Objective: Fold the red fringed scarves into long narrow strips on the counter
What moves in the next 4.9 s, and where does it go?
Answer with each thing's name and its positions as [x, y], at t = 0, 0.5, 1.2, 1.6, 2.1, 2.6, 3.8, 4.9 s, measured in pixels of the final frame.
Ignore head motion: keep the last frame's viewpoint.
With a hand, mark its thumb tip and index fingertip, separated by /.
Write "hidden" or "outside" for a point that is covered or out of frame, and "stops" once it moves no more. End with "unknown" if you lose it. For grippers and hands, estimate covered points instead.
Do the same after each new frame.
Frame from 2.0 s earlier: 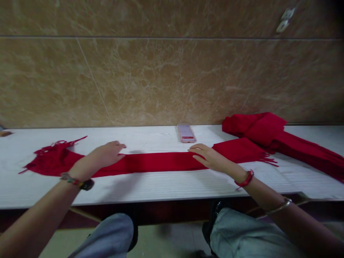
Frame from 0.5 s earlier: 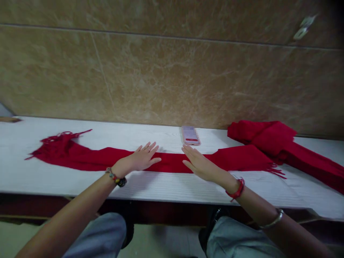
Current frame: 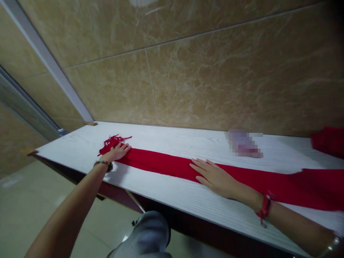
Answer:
red fringed scarf: [185, 168] [165, 165] [150, 163] [148, 162] [152, 162] [157, 161] [148, 166] [151, 160]
right hand: [196, 178]/[189, 166] [172, 172]/[167, 163] [155, 162]/[145, 158] [155, 161]/[151, 161] [155, 155]/[151, 151] [122, 149]/[120, 150] [127, 144]/[125, 144] [117, 153]/[109, 151]

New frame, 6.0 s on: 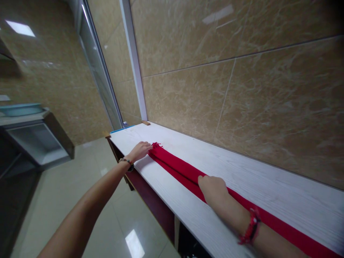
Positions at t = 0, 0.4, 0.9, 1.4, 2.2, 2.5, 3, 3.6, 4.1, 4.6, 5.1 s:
red fringed scarf: [202, 183] [212, 192] [243, 210] [283, 235] outside [314, 251] [305, 243] [310, 246] [308, 243] [301, 237] [297, 235]
left hand: [149, 150]/[152, 151] [148, 152]/[153, 152] [162, 162]/[170, 157] [189, 176]/[192, 168] [290, 233]/[277, 205] outside outside outside outside outside outside
right hand: [205, 183]/[201, 186] [218, 202]/[205, 197] [213, 205]/[201, 197] [245, 237]/[234, 204] outside unknown

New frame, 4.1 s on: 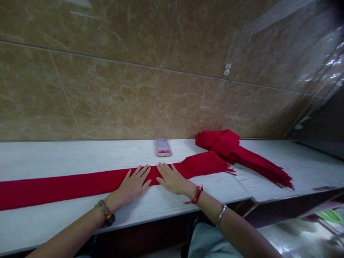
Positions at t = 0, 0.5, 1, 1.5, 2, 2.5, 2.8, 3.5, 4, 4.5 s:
red fringed scarf: [119, 179] [120, 178] [121, 179] [118, 182] [124, 180] [127, 178] [136, 165] [199, 157] [199, 159] [192, 159]
left hand: [151, 181]/[151, 170] [150, 180]/[149, 168] [150, 178]/[150, 167] [133, 175]/[136, 169] [137, 171]/[139, 169] [143, 169]/[141, 170] [151, 153]/[149, 154] [218, 145]/[217, 146] [195, 171]/[197, 156] [180, 164]/[189, 153]
right hand: [157, 180]/[156, 167] [189, 168]/[185, 160] [206, 156]/[206, 148] [146, 188]/[142, 185] [146, 186]/[148, 187] [147, 180]/[146, 180] [155, 165]/[154, 166] [229, 155]/[219, 150] [223, 157]/[217, 153] [221, 155]/[216, 153]

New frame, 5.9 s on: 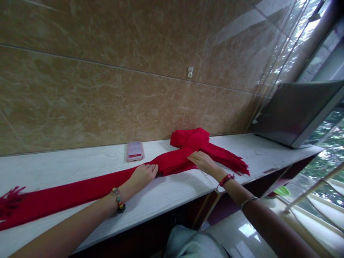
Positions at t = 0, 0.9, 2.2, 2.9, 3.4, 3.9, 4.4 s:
red fringed scarf: [161, 165] [165, 164] [139, 177] [115, 185] [117, 183] stops
left hand: [151, 171]/[158, 167] [152, 170]/[167, 164] [136, 187]/[135, 167] [78, 208]/[96, 192] [87, 194]/[92, 193] [70, 200]/[90, 190] [97, 186]/[105, 179]
right hand: [192, 161]/[187, 160] [192, 163]/[188, 162] [167, 157]/[168, 151] [124, 195]/[117, 187] [121, 193]/[115, 193] [121, 187]/[120, 190] [116, 190]/[116, 194]

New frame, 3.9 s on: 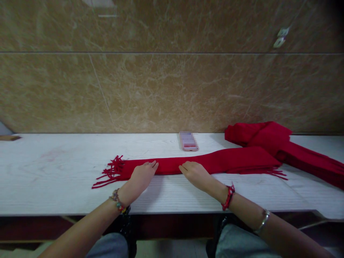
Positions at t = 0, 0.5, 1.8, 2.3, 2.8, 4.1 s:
red fringed scarf: [180, 165] [182, 164] [240, 152] [240, 155] [238, 151] [230, 159]
left hand: [150, 169]/[159, 165] [166, 164]/[169, 160] [266, 130]/[267, 127] [241, 150]/[230, 144] [221, 142]/[217, 141] [229, 155]/[233, 151]
right hand: [184, 170]/[182, 172] [181, 171]/[180, 174] [286, 144]/[271, 136] [274, 156]/[267, 152] [279, 157]/[266, 150] [244, 157]/[236, 149]

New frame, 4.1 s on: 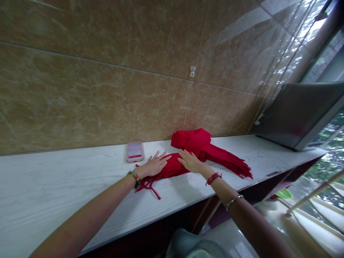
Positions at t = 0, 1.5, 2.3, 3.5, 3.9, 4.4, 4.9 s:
red fringed scarf: [170, 166] [98, 186] [103, 184] [100, 179] [89, 182] [63, 182] [73, 187]
left hand: [167, 163]/[172, 158] [90, 203]/[104, 173] [100, 185]/[104, 171] [99, 182]/[116, 166] [82, 187]/[104, 166] [44, 188]/[75, 169] unknown
right hand: [180, 162]/[176, 156] [103, 179]/[111, 166] [114, 178]/[117, 166] [139, 180]/[132, 178] [140, 181]/[133, 179] [150, 178]/[143, 177] [153, 173]/[147, 171]

